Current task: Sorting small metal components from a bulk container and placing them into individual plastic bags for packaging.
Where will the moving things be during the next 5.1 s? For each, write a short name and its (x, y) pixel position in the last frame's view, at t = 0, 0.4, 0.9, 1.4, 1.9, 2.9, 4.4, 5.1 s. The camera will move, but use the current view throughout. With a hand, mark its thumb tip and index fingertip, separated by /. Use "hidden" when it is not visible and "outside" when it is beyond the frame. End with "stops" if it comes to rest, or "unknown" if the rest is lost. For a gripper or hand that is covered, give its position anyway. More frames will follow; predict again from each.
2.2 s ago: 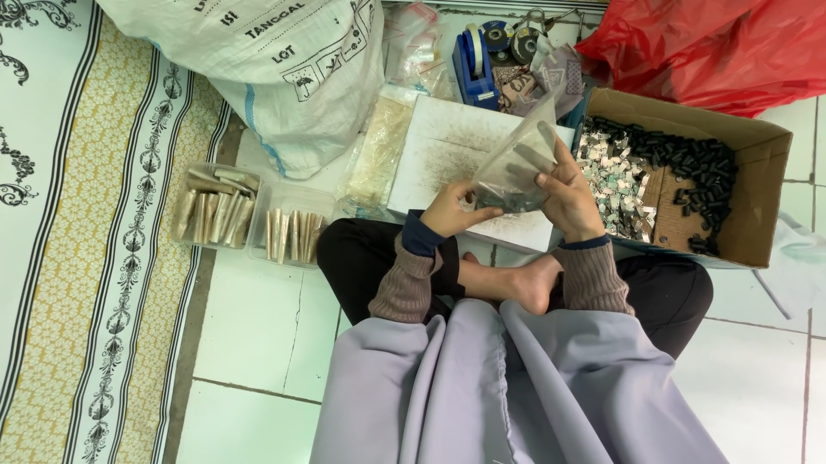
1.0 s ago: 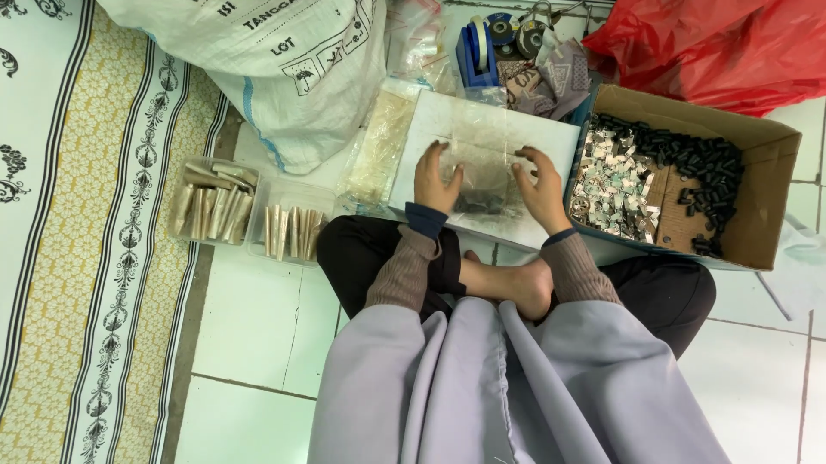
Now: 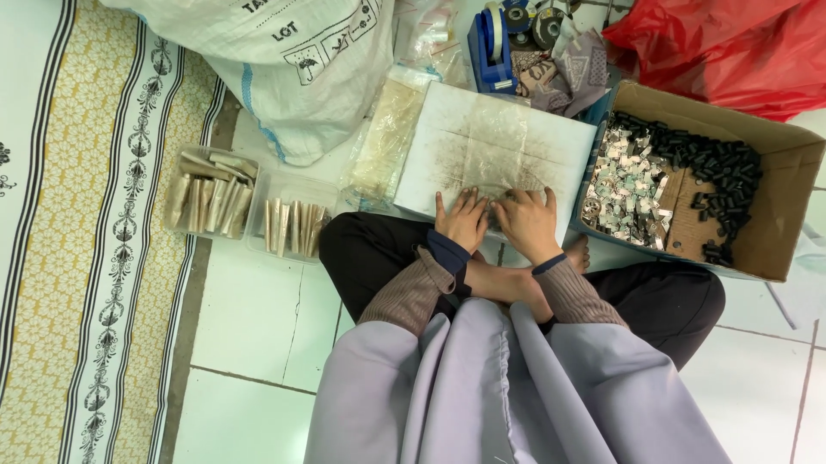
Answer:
clear plastic bag of small dark parts: (493, 161) (493, 160) (489, 181) (495, 173) (491, 171) stops
left hand: (487, 208)/(486, 187) (488, 212)/(486, 194) (497, 149)/(484, 118) (492, 147)/(483, 115) (477, 108)/(475, 106) (479, 105)/(475, 101) (469, 122)/(470, 117) (472, 127)/(475, 114)
right hand: (496, 202)/(501, 203) (479, 180)/(483, 146) (483, 178)/(493, 145) (510, 112)/(534, 93) (522, 116)/(525, 112) (520, 119)/(527, 113) (522, 129)/(518, 119) (512, 133)/(514, 119)

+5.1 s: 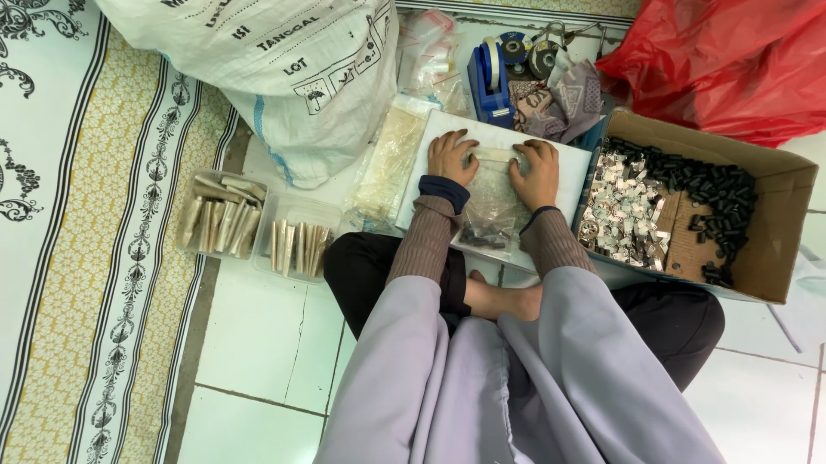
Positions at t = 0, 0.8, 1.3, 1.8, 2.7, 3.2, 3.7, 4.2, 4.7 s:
clear plastic bag of small dark parts: (490, 201) (490, 202) (489, 204) (487, 205) (488, 208) (489, 209) (487, 215) stops
left hand: (474, 154)/(477, 142) (477, 165)/(469, 161) (466, 168)/(465, 164) (465, 169)/(462, 165) (475, 176)/(467, 170) (474, 177)/(473, 171) (472, 194)/(466, 190) (472, 198)/(468, 189) (472, 204)/(469, 198)
right hand: (513, 161)/(515, 147) (514, 170)/(519, 157) (523, 174)/(521, 169) (502, 186)/(510, 167) (513, 184)/(513, 180) (511, 185)/(513, 180) (510, 198)/(509, 195) (508, 203)/(510, 192) (509, 206)/(507, 203)

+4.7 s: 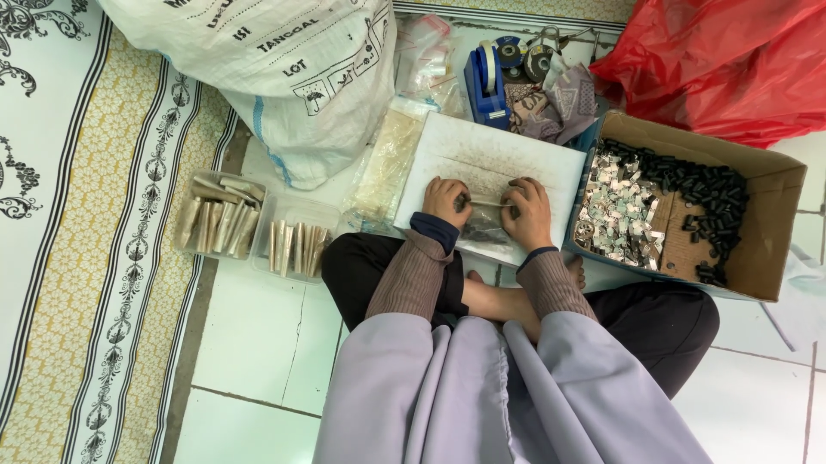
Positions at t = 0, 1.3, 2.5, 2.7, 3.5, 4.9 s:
clear plastic bag of small dark parts: (485, 220) (488, 208) (430, 163) (435, 161) (439, 159) (481, 209)
left hand: (469, 204)/(466, 198) (472, 199)/(469, 194) (406, 157)/(408, 156) (411, 160)/(414, 157) (416, 161)/(417, 156) (469, 206)/(466, 203)
right hand: (506, 205)/(504, 202) (511, 203)/(509, 197) (511, 95)/(517, 98) (511, 98)/(513, 99) (522, 109)/(527, 116) (487, 211)/(485, 211)

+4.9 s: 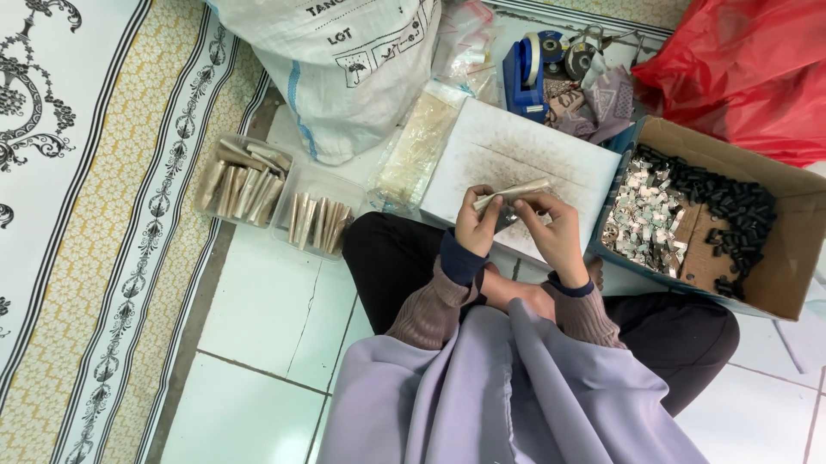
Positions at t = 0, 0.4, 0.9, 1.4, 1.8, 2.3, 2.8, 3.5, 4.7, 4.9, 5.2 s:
clear plastic bag of small dark parts: (510, 201) (514, 204) (523, 207) (524, 207) (531, 211) (536, 218) (529, 230) (460, 251) (291, 160) (279, 171) (268, 213)
left hand: (497, 197)/(494, 194) (499, 204)/(499, 201) (506, 205)/(506, 204) (510, 209)/(512, 208) (506, 210)/(509, 209) (517, 217)/(516, 216) (521, 220)/(522, 218) (457, 251)/(451, 240) (306, 205)/(288, 209) (307, 209)/(303, 202) (323, 212)/(309, 208)
right hand: (517, 203)/(514, 203) (522, 206)/(517, 207) (531, 206)/(525, 205) (527, 205)/(524, 212) (524, 204)/(558, 203) (542, 222)/(571, 180) (535, 217)/(533, 213) (486, 236)/(481, 232) (308, 152)/(304, 146) (295, 161)/(290, 154) (282, 204)/(268, 202)

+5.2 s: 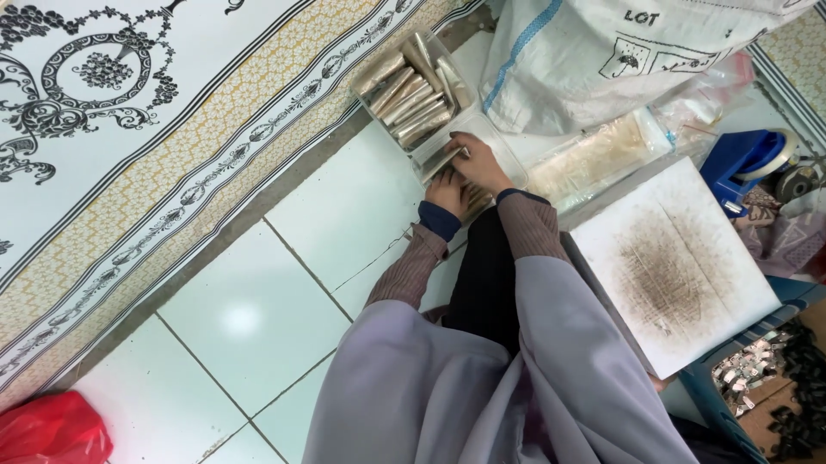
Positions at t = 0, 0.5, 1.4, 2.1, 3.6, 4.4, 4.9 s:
stained lilac patterned cloth: (794, 242) (794, 242) (794, 242) (794, 242) (692, 327) (654, 317) (645, 339)
left hand: (468, 186)/(459, 173) (441, 180)/(443, 164) (472, 176)/(552, 169) (724, 241)/(735, 241) (704, 302)/(724, 263) (706, 319)/(738, 285) (680, 320)/(688, 309)
right hand: (454, 159)/(444, 147) (464, 152)/(459, 141) (680, 211)/(632, 176) outside/(818, 310) (788, 351)/(783, 338) (710, 343)/(716, 331) (742, 375)/(731, 362)

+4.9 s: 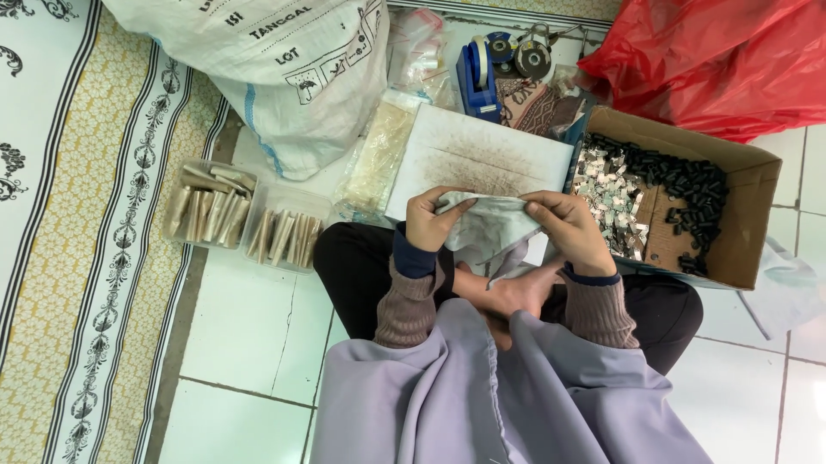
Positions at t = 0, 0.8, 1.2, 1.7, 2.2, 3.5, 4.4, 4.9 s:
stained lilac patterned cloth: (493, 229) (492, 212) (492, 208) (494, 206) (510, 209) (513, 206) (510, 191) (495, 170)
left hand: (473, 205)/(469, 194) (447, 190)/(448, 182) (438, 177)/(432, 208) (418, 173)/(414, 203) (503, 195)/(508, 172) (460, 163)/(449, 168) (471, 189)/(446, 181) (476, 184)/(488, 175)
right hand: (531, 208)/(519, 205) (539, 200)/(526, 186) (550, 185)/(544, 177) (564, 183)/(556, 177) (533, 194)/(539, 159) (549, 207)/(545, 211) (563, 187)/(565, 180) (517, 218)/(517, 219)

